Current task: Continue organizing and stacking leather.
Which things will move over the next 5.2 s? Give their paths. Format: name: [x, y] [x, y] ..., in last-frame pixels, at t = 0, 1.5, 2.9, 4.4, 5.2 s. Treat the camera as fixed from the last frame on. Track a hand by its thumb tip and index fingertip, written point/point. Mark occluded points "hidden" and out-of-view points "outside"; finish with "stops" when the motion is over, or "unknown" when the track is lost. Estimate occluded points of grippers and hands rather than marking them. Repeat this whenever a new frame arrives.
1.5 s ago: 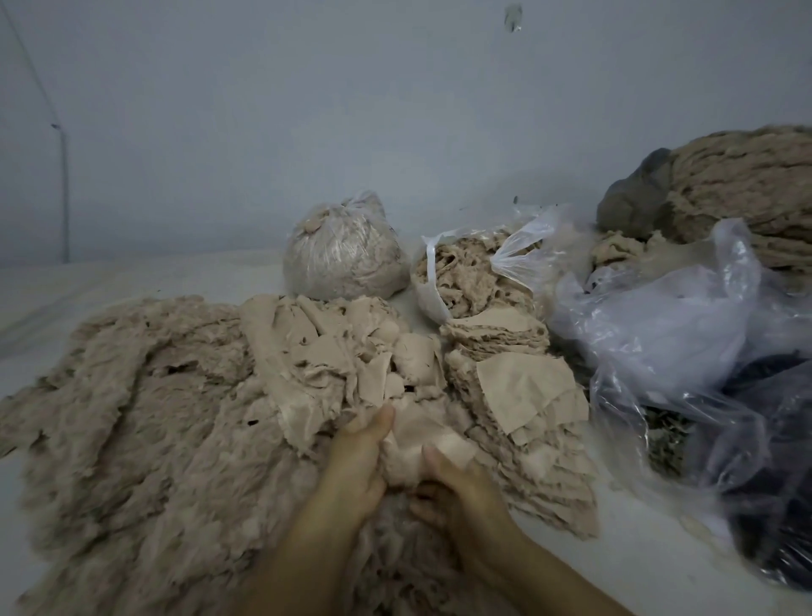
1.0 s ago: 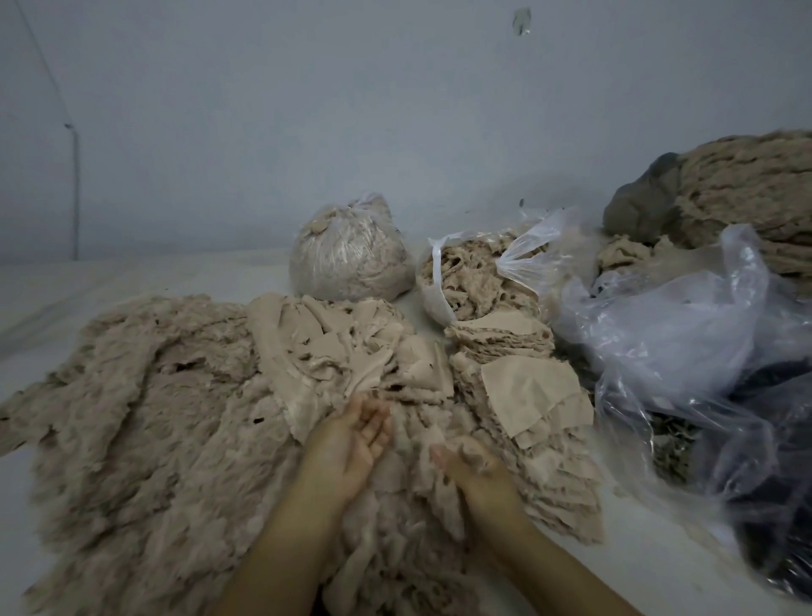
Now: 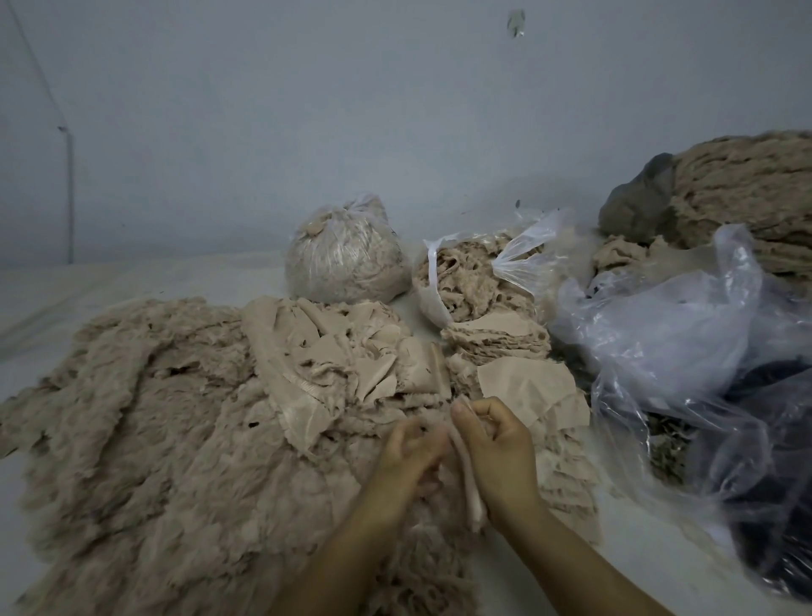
beige fur-backed leather scrap: [459, 470] [518, 378] [528, 378] hidden hidden
beige fur-backed leather scrap: hidden hidden [405, 465] [527, 377] [527, 377]
beige fur-backed leather scrap: hidden hidden hidden [427, 431] [465, 489]
left hand: [448, 429]/[438, 419] [344, 365]/[357, 387] [324, 383]/[339, 396] [428, 438]/[436, 433] [461, 450]/[463, 497]
right hand: [452, 401]/[451, 422] [535, 355]/[537, 343] [406, 470]/[396, 457] [435, 411]/[432, 418] [444, 435]/[450, 429]

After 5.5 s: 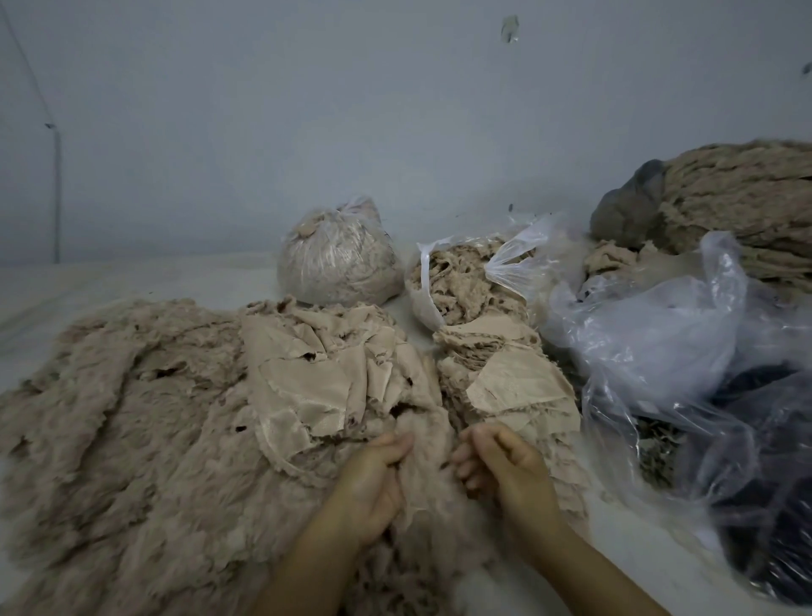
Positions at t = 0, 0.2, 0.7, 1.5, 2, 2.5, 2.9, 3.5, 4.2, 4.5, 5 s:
beige fur-backed leather scrap: [431, 483] [434, 483] [439, 459] [428, 497] [412, 489] [418, 487] [479, 454] [478, 436] [520, 376] stops
beige fur-backed leather scrap: hidden hidden hidden hidden hidden hidden hidden [412, 459] [438, 432] [425, 442] [432, 467]
left hand: [418, 440]/[438, 440] [419, 432]/[441, 429] [435, 425]/[445, 434] [416, 434]/[426, 439] [410, 436]/[409, 436] [419, 417]/[411, 413] [364, 394]/[381, 413] [376, 415]/[395, 419] [401, 433]/[402, 423] [403, 454]/[420, 446] [405, 403]/[414, 422]
right hand: [468, 433]/[457, 447] [444, 445]/[422, 467] [404, 484]/[398, 506] [478, 426]/[423, 440] [466, 456]/[480, 490] [432, 441]/[441, 471] [471, 397]/[460, 420] [504, 381]/[494, 398] [477, 371]/[470, 417] [437, 403]/[424, 408] [436, 451]/[426, 477]

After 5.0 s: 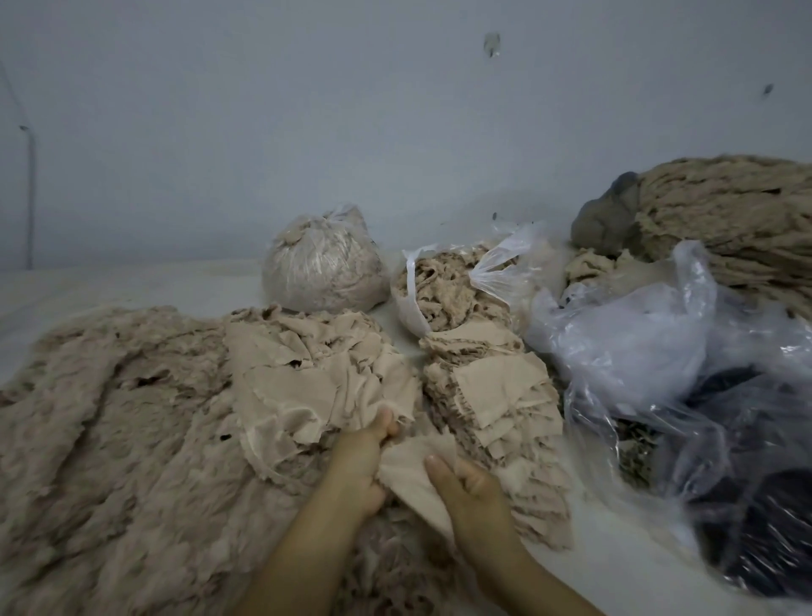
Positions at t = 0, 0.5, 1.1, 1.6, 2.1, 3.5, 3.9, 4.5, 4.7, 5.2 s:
beige fur-backed leather scrap: [419, 472] [411, 481] [440, 419] [462, 398] [491, 384] [527, 392] [527, 392] [527, 392] [527, 392] hidden
beige fur-backed leather scrap: hidden hidden hidden hidden hidden [401, 482] [415, 464] [407, 479] [419, 442] [487, 364]
left hand: [391, 410]/[401, 428] [388, 401]/[396, 418] [390, 398]/[413, 425] [412, 425]/[409, 425] [417, 405]/[422, 429] [391, 430]/[387, 451] [395, 427]/[393, 441] [405, 422]/[416, 430] [386, 413]/[399, 408] [354, 399]/[361, 417]
right hand: [422, 457]/[413, 483] [424, 442]/[387, 472] [447, 369]/[425, 377] [477, 344]/[470, 364] [505, 335]/[514, 364] [372, 479]/[371, 468] [412, 446]/[387, 451] [390, 486]/[415, 439] [432, 440]/[429, 436] [493, 347]/[489, 354]

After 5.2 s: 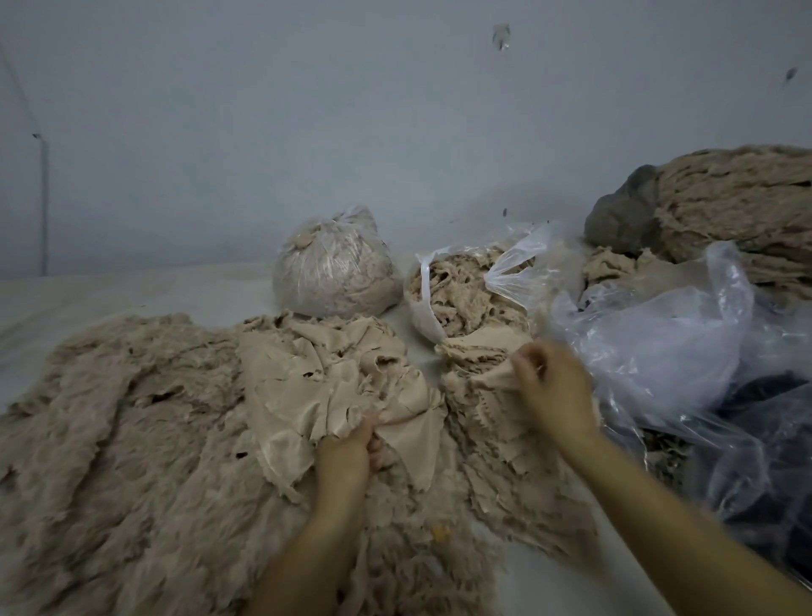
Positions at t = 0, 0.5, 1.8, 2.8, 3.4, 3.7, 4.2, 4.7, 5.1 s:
beige fur-backed leather scrap: [414, 438] [392, 411] [457, 451] [534, 367] stops
beige fur-backed leather scrap: hidden hidden hidden [438, 484] [429, 499] [431, 497] [419, 529] [443, 500] [435, 523]
left hand: [371, 411]/[378, 431] [313, 391]/[314, 374] [359, 395]/[379, 437] [428, 507]/[433, 470] [435, 497]/[433, 501] [419, 455]/[423, 493] [403, 512]/[399, 502] [405, 471]/[412, 478] [449, 483]/[464, 500]
right hand: [514, 356]/[510, 364] [413, 401]/[416, 410] [476, 392]/[475, 431] [443, 466]/[440, 455] [431, 491]/[435, 508] [452, 476]/[463, 502] [449, 510]/[461, 536] [454, 492]/[441, 495] [421, 532]/[429, 536]

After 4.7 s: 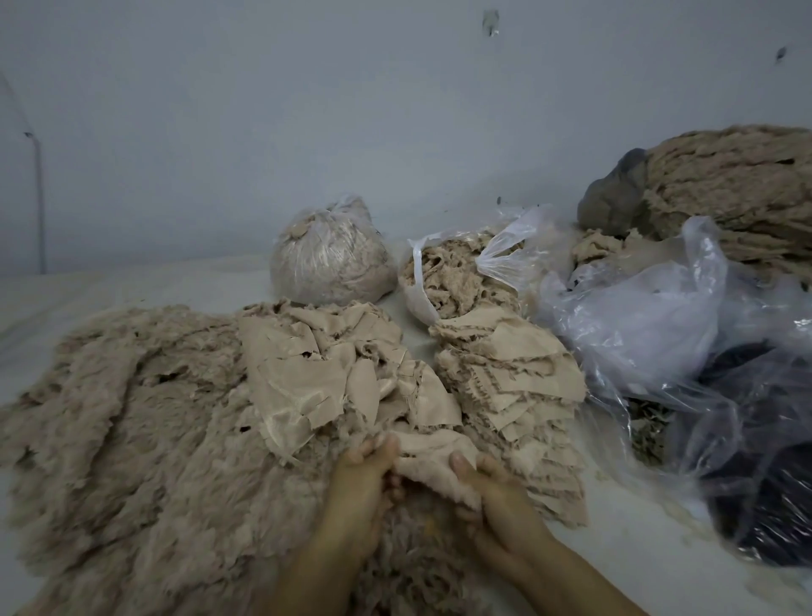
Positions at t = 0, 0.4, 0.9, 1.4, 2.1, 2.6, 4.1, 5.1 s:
beige fur-backed leather scrap: [435, 464] [428, 484] [449, 471] [421, 468] [506, 339] [522, 347] stops
beige fur-backed leather scrap: hidden hidden hidden hidden hidden [428, 383] [408, 418] [458, 419]
left hand: [400, 440]/[406, 446] [441, 449]/[455, 464] [452, 440]/[453, 454] [418, 417]/[435, 419] [414, 422]/[420, 436] [422, 402]/[423, 408] [370, 372]/[369, 369] [427, 424]/[441, 436]
right hand: [446, 457]/[434, 461] [415, 493]/[423, 497] [435, 464]/[440, 460] [486, 440]/[472, 483] [528, 284]/[527, 309] [435, 390]/[425, 437] [441, 417]/[448, 430] [472, 422]/[484, 418]

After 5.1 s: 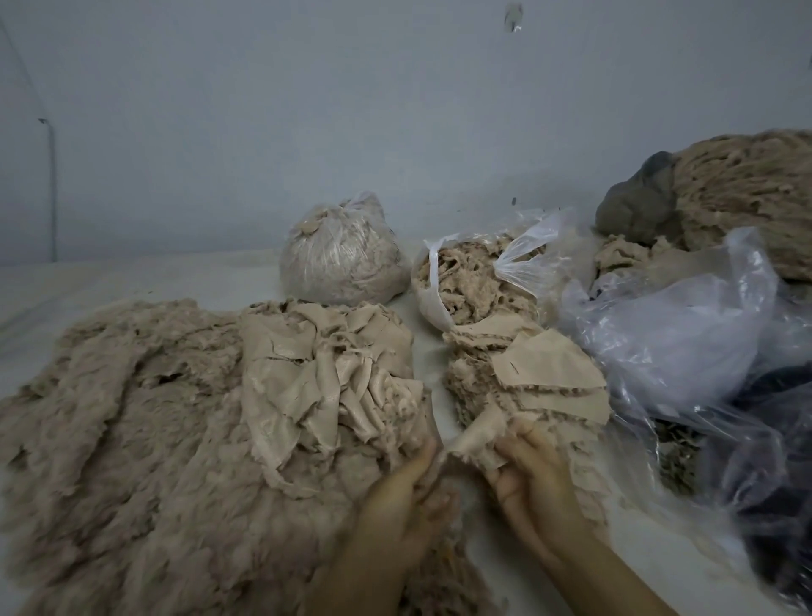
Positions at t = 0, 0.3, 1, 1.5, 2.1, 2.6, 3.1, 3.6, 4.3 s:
beige fur-backed leather scrap: [477, 438] [467, 491] [529, 377] [539, 379] stops
beige fur-backed leather scrap: hidden hidden hidden [416, 457] [414, 472] [440, 460] [414, 485] [412, 488] [447, 494]
left hand: [442, 442]/[457, 455] [438, 423]/[459, 426] [382, 414]/[401, 434] [408, 414]/[437, 440] [400, 436]/[399, 440] [414, 467]/[428, 465] [432, 421]/[455, 443] [406, 409]/[424, 406] [441, 488]/[440, 466]
right hand: [491, 441]/[505, 438] [493, 430]/[444, 442] [508, 346]/[504, 364] [406, 429]/[426, 448] [421, 445]/[447, 487] [464, 420]/[453, 424] [404, 479]/[396, 467] [418, 485]/[427, 487] [482, 426]/[475, 461]

